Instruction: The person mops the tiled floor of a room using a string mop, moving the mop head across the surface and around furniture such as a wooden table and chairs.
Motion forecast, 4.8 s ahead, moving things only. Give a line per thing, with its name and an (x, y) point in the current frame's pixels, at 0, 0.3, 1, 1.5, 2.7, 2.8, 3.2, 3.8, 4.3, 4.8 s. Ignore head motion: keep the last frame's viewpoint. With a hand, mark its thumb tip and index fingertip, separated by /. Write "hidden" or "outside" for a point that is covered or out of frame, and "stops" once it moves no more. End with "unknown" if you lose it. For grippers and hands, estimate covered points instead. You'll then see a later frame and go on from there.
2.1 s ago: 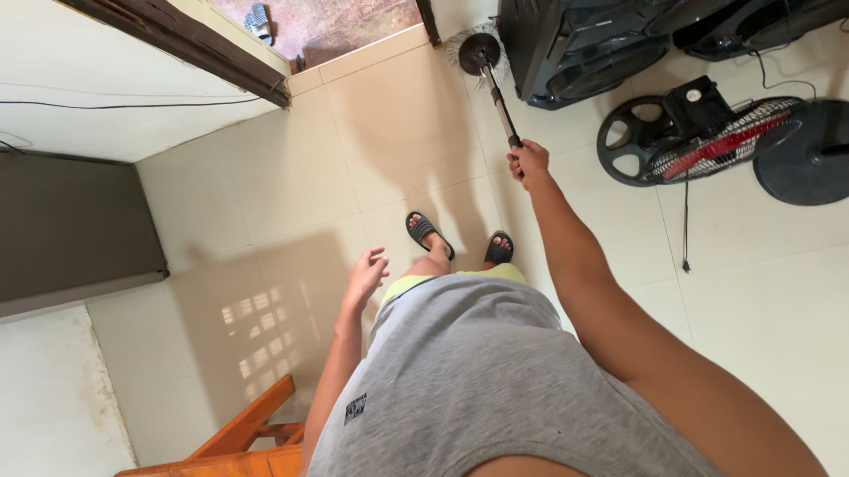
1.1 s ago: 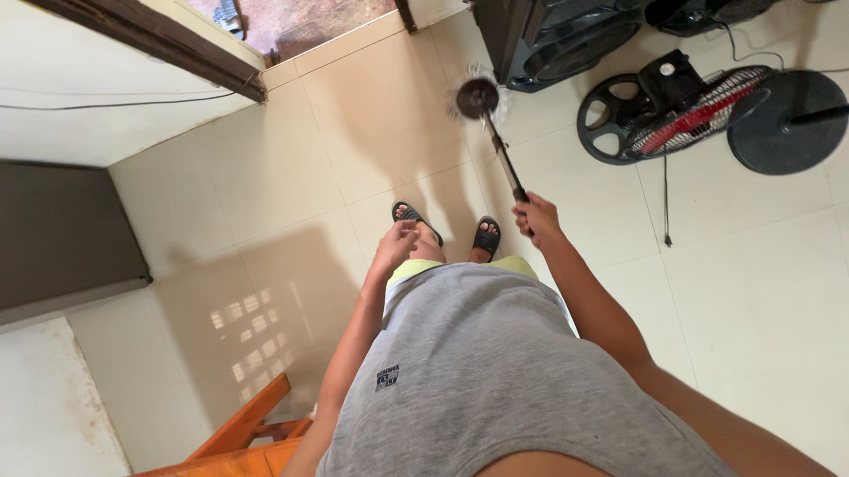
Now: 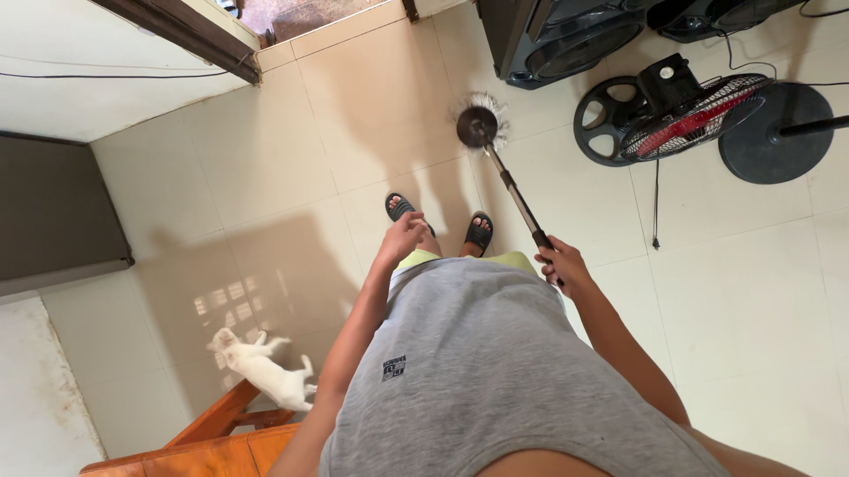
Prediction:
string mop with round head and metal handle: (501, 170) (483, 142) (466, 110) (492, 202) (446, 217) (452, 229) (404, 185) (370, 158) (437, 219) (391, 189)
left hand: (423, 226)/(420, 215) (408, 230)/(406, 218) (392, 250)/(389, 240) (412, 258)/(411, 248) (383, 274)/(382, 265) (383, 275)/(381, 266) (375, 293)/(373, 284) (365, 292)/(364, 285) (379, 274)/(378, 264) (379, 270)/(378, 262)
right hand: (542, 251)/(546, 237) (518, 214)/(522, 202) (502, 186)/(507, 165) (567, 275)/(566, 253) (527, 276)/(523, 256) (536, 284)/(533, 264) (468, 226)/(468, 213) (425, 190)/(425, 176) (519, 249)/(515, 234) (455, 208)/(453, 197)

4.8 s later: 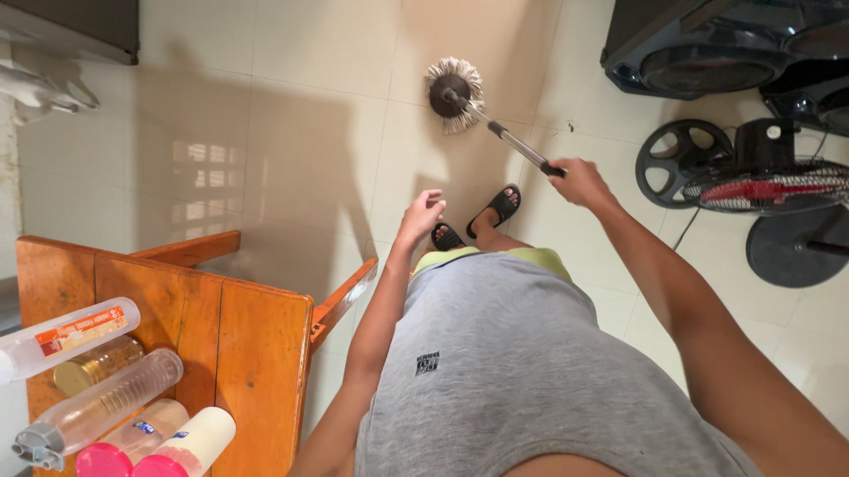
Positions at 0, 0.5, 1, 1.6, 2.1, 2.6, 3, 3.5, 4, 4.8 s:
string mop with round head and metal handle: (492, 125) (475, 88) (529, 157) (514, 64) (596, 98) (664, 136) (594, 79) (549, 84) (686, 143) (551, 149)
left hand: (442, 202)/(439, 192) (452, 217)/(445, 208) (463, 214)/(458, 203) (469, 203)/(462, 195) (585, 164)/(571, 156) (620, 220)/(606, 212) (636, 217)/(618, 211) (626, 240)/(606, 234) (664, 246)/(645, 238) (661, 291)/(640, 285)
right hand: (552, 180)/(551, 166) (527, 148)/(529, 129) (621, 225)/(616, 196) (570, 106)/(569, 91) (684, 141)/(670, 124) (770, 169)/(756, 150) (676, 95)/(666, 81) (627, 106)/(614, 88) (831, 150)/(801, 127) (626, 152)/(609, 141)

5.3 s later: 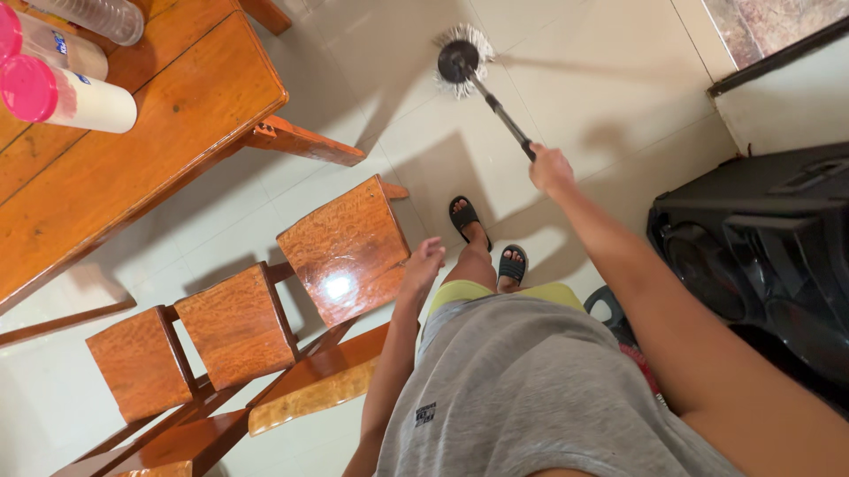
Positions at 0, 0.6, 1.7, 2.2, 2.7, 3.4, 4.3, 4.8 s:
string mop with round head and metal handle: (488, 98) (514, 190) (455, 116) (530, 232) (480, 194) (440, 172) (485, 222) (420, 158)
left hand: (440, 253)/(437, 243) (440, 240)/(440, 228) (429, 268)/(427, 259) (459, 280)/(458, 267) (447, 300)/(444, 287) (405, 340)/(396, 326) (411, 352)/(410, 347) (415, 346)/(414, 344)
right hand: (534, 166)/(532, 146) (569, 267)/(573, 245) (509, 176)/(505, 154) (607, 315)/(603, 287) (542, 257)/(538, 235) (497, 219)/(489, 199) (554, 276)/(546, 255) (478, 194)/(467, 179)

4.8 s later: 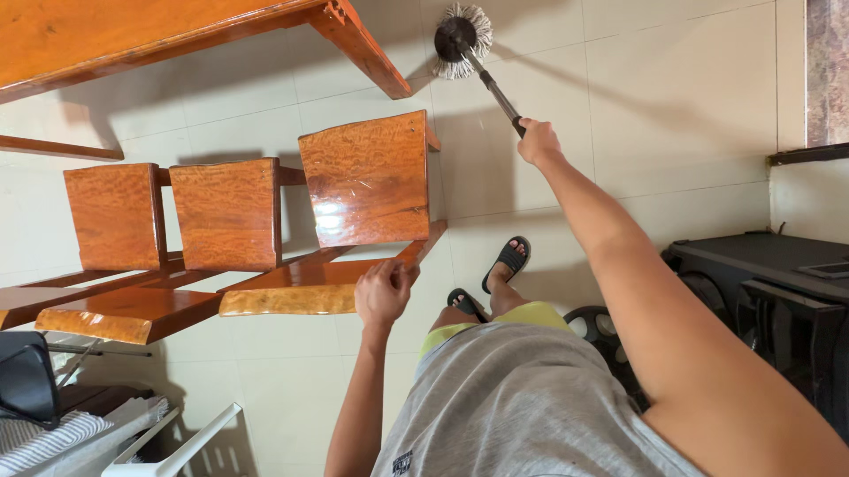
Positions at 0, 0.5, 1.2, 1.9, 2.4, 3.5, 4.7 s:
string mop with round head and metal handle: (483, 74) (511, 168) (495, 184) (464, 120) (521, 209) (496, 127) (611, 143)
left hand: (402, 269)/(401, 267) (402, 280)/(402, 275) (399, 278)/(400, 274) (380, 268)/(379, 264) (379, 272)/(379, 266) (378, 237)/(379, 229) (382, 207)/(380, 200)
right hand: (526, 143)/(521, 121) (565, 249)/(561, 223) (533, 261)/(532, 239) (514, 190)/(508, 169) (579, 290)/(578, 266) (536, 205)/(538, 182) (576, 209)/(590, 199)

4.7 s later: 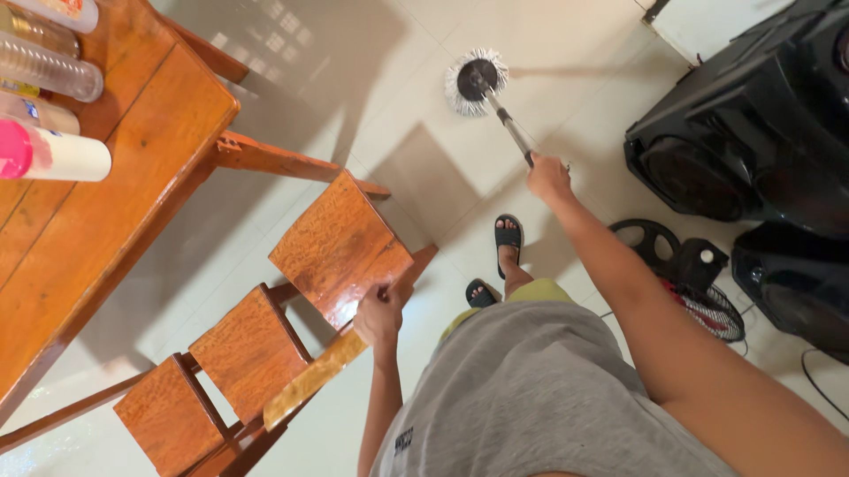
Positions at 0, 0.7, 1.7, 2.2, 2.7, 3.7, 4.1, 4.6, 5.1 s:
string mop with round head and metal handle: (501, 113) (493, 60) (538, 169) (542, 66) (542, 88) (579, 229) (594, 161) (600, 133) (599, 230)
left hand: (390, 290)/(386, 288) (372, 294)/(370, 289) (374, 297)/(374, 296) (371, 320)/(373, 315) (367, 316)/(368, 313) (384, 293)/(381, 292) (377, 313)/(375, 311) (374, 313)/(373, 309) (383, 283)/(378, 285)
right hand: (530, 170)/(532, 156) (529, 124)/(530, 109) (556, 249)/(560, 229) (557, 133)/(557, 119) (564, 163)/(563, 145) (586, 318)/(596, 297) (592, 234)/(601, 217) (595, 212)/(608, 195) (608, 313)/(622, 298)

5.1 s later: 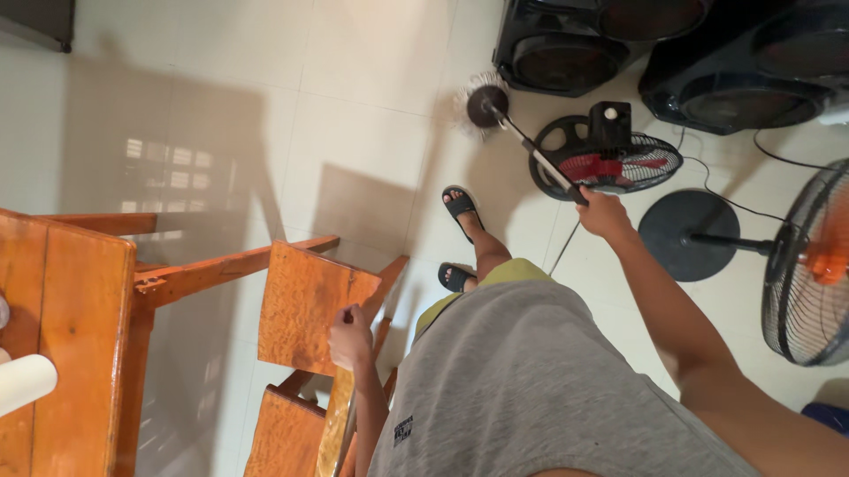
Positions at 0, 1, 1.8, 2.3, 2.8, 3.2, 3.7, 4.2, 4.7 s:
string mop with round head and metal handle: (523, 139) (500, 55) (546, 138) (518, 117) (481, 77) (530, 130) (521, 129) (466, 86) (519, 130)
left hand: (355, 305)/(353, 309) (353, 293)/(350, 295) (342, 280)/(340, 281) stops
right hand: (577, 207)/(582, 185) (537, 110)/(538, 91) (620, 183)/(610, 160) (574, 157)/(568, 140) (536, 118)/(527, 99) (606, 165)/(593, 145) (591, 163)/(581, 147) (522, 120)/(512, 102) (600, 167)/(589, 144)

